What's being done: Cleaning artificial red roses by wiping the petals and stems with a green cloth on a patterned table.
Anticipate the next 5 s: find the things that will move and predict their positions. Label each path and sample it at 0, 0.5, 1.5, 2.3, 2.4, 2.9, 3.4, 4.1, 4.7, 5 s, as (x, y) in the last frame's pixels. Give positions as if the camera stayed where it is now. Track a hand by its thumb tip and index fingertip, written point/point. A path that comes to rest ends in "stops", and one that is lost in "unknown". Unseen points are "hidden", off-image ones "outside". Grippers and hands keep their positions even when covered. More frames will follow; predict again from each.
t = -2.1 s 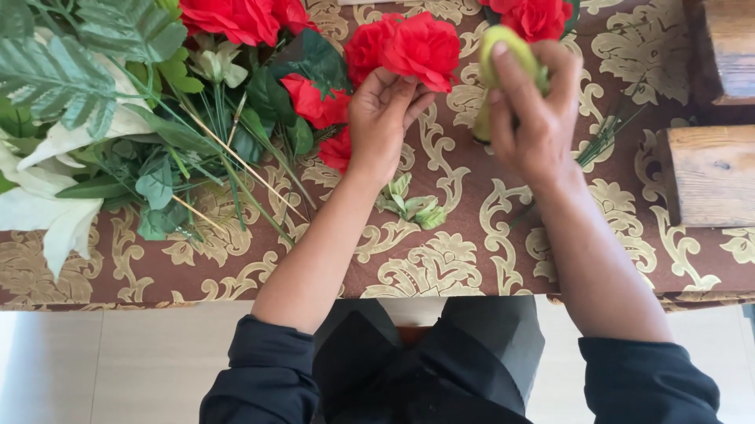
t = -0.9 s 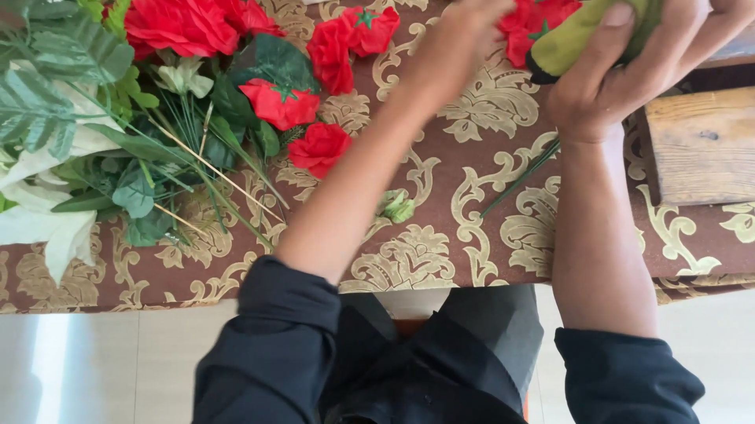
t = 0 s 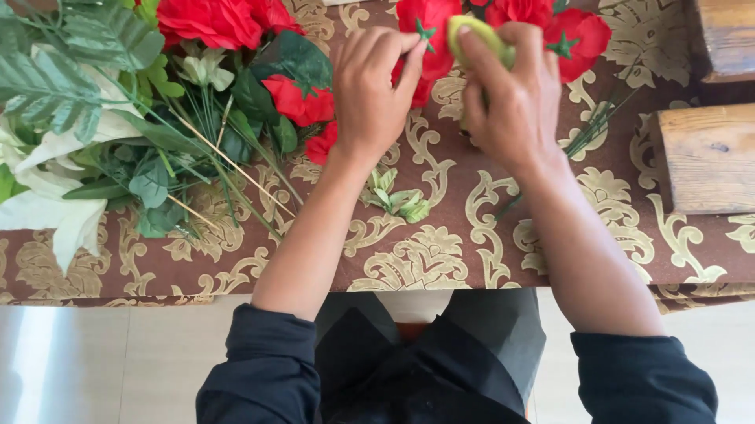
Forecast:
yellow-green cloth: (478, 57) (482, 47) (462, 63) (448, 61) (473, 50) (441, 69) (468, 56) (464, 62) (464, 57) (455, 66)
red artificial rose head: (428, 31) (416, 49) (394, 54) (383, 58) (388, 54) (381, 53) (380, 61) (380, 61) (380, 63) (374, 66)
left hand: (422, 45)/(418, 47) (415, 66)/(409, 65) (402, 68)/(399, 68) (400, 69)/(395, 67) (398, 69)/(393, 65) (397, 67)/(390, 68) (394, 65)/(385, 70) (388, 64)/(380, 85) stops
right hand: (480, 75)/(467, 32) (484, 70)/(459, 28) (470, 79)/(438, 42) (454, 82)/(429, 48) (470, 71)/(448, 36) (451, 93)/(427, 57) (465, 82)/(442, 42) (460, 85)/(439, 48) (459, 87)/(438, 44) (451, 97)/(428, 61)

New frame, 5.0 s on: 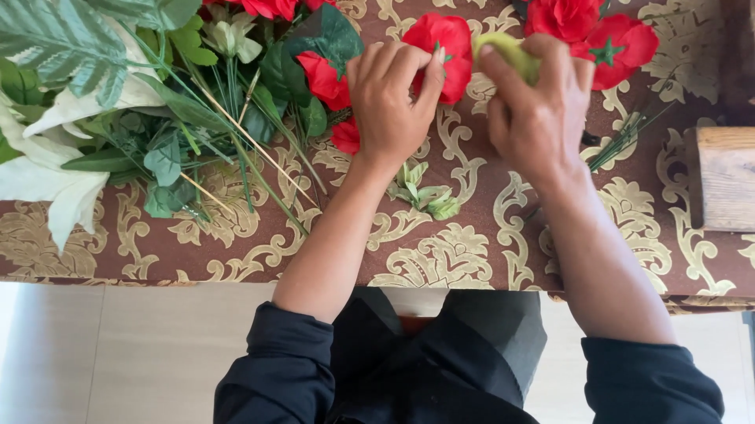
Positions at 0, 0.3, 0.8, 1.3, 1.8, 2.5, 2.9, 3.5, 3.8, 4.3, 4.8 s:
yellow-green cloth: (508, 61) (497, 67) (512, 62) (506, 62) (501, 66) (497, 62) (525, 51) (528, 60) (515, 72) (531, 72) (526, 67)
red artificial rose head: (439, 54) (433, 45) (444, 61) (447, 59) (450, 50) (443, 44) (447, 43) (460, 37) (439, 44) (442, 47) (432, 53)
left hand: (440, 55)/(430, 74) (438, 53)/(430, 64) (442, 55)/(432, 73) (441, 57)/(434, 76) (445, 58)/(437, 70) (458, 62)/(445, 75) (453, 60)/(442, 69) (434, 57)/(441, 59) (435, 69)/(431, 41) (437, 75)/(435, 43) (425, 72)/(429, 52)
right hand: (498, 94)/(482, 53) (493, 98)/(476, 57) (504, 89)/(487, 48) (495, 93)/(480, 51) (500, 89)/(483, 52) (495, 91)/(480, 47) (517, 83)/(505, 36) (528, 74)/(514, 38) (518, 84)/(501, 54) (526, 76)/(514, 50) (527, 78)/(512, 45)

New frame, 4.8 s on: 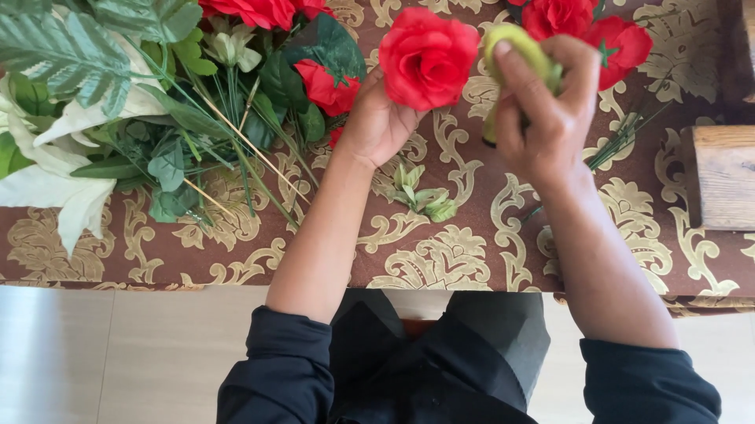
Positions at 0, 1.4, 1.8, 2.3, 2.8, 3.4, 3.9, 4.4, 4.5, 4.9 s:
yellow-green cloth: (518, 71) (541, 60) (517, 65) (529, 67) (516, 68) (543, 61) (529, 78) stops
red artificial rose head: (427, 59) (445, 71) (454, 66) (464, 51) (461, 50) (472, 56) (491, 69) stops
left hand: (420, 78)/(424, 58) (436, 82)/(440, 62) (431, 68)/(437, 75) (438, 63)/(438, 57) (445, 66)/(442, 58) (444, 70)/(445, 57) (465, 81)/(467, 70) (469, 92)/(468, 70) (465, 91)/(468, 70) (457, 82)/(467, 70)
right hand: (520, 81)/(503, 50) (532, 64)/(528, 30) (518, 73)/(509, 41) (527, 71)/(522, 38) (519, 73)/(515, 40) (541, 66)/(541, 29) (493, 77)/(543, 22) (498, 76)/(539, 29) stops

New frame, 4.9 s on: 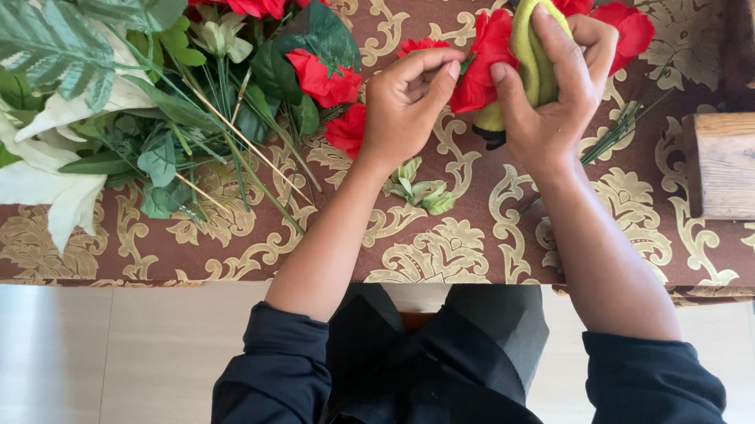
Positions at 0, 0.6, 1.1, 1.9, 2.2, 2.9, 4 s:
red artificial rose head: (486, 60) (491, 56) (487, 56) (456, 39) (450, 31) (448, 33) (436, 39)
left hand: (453, 71)/(463, 58) (462, 80)/(465, 55) (457, 71)/(463, 58) (423, 46)/(428, 32) (419, 48)/(421, 39) (429, 55)/(428, 50) (434, 63)/(429, 67)
right hand: (499, 62)/(542, 12) (505, 62)/(548, 8) (506, 63)/(547, 10) (504, 68)/(517, 35) (514, 59)/(525, 23) (507, 59)/(518, 22) (500, 63)/(508, 29)

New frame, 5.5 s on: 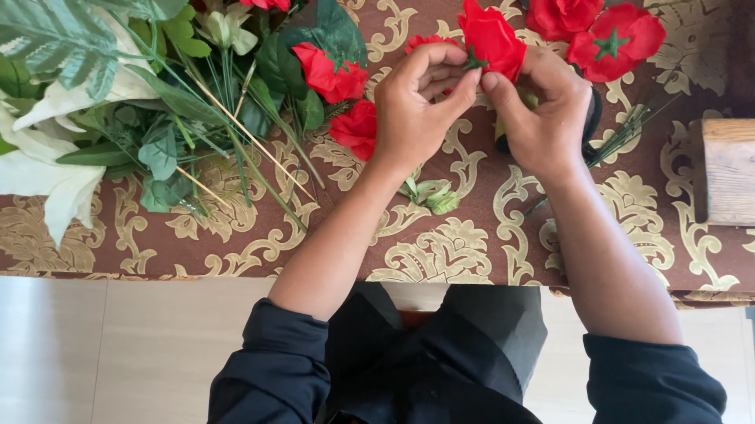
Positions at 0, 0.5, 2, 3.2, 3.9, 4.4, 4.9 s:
red artificial rose head: (490, 44) (482, 50) (478, 55) (477, 53) (466, 56) (487, 50) (500, 58)
left hand: (476, 78)/(464, 64) (472, 85)/(460, 73) (457, 81)/(456, 64) (455, 83)/(450, 65) (450, 87)/(445, 79) (461, 78)/(463, 64) (470, 73)/(477, 51)
right hand: (486, 71)/(490, 66) (483, 78)/(485, 67) (480, 77)/(473, 76) (480, 77)/(475, 73) (470, 85)/(467, 76) (484, 77)/(483, 73) (503, 63)/(500, 80)

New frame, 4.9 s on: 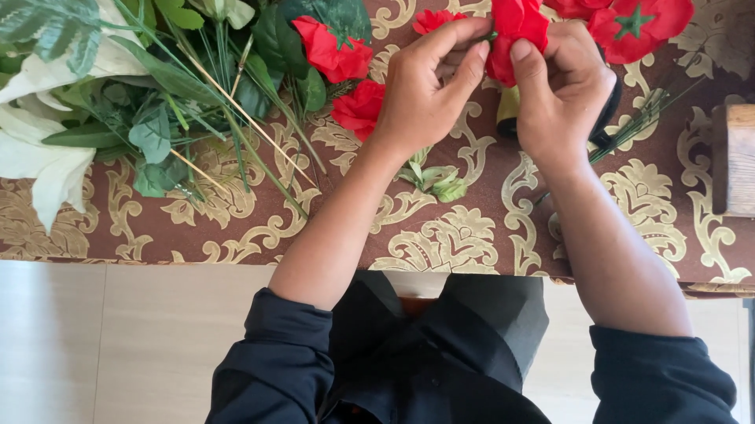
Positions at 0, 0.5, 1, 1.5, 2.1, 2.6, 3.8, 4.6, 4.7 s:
red artificial rose head: (517, 34) (519, 36) (530, 30) (523, 35) (525, 36) (528, 38) (528, 47) (506, 15) (506, 14)
left hand: (484, 51)/(491, 26) (485, 47)/(492, 31) (505, 61)/(497, 10) (495, 55)/(497, 54) (497, 68)/(492, 70) (498, 74)/(499, 60) (491, 78)/(491, 82) (495, 57)/(483, 47) (496, 58)/(484, 52)
right hand: (520, 39)/(515, 59) (528, 35)/(519, 56) (529, 50)/(525, 44) (523, 47)/(524, 46) (516, 58)/(518, 59) (518, 57)/(520, 64) (513, 73)/(517, 77) (508, 50)/(515, 43) (503, 55)/(517, 41)

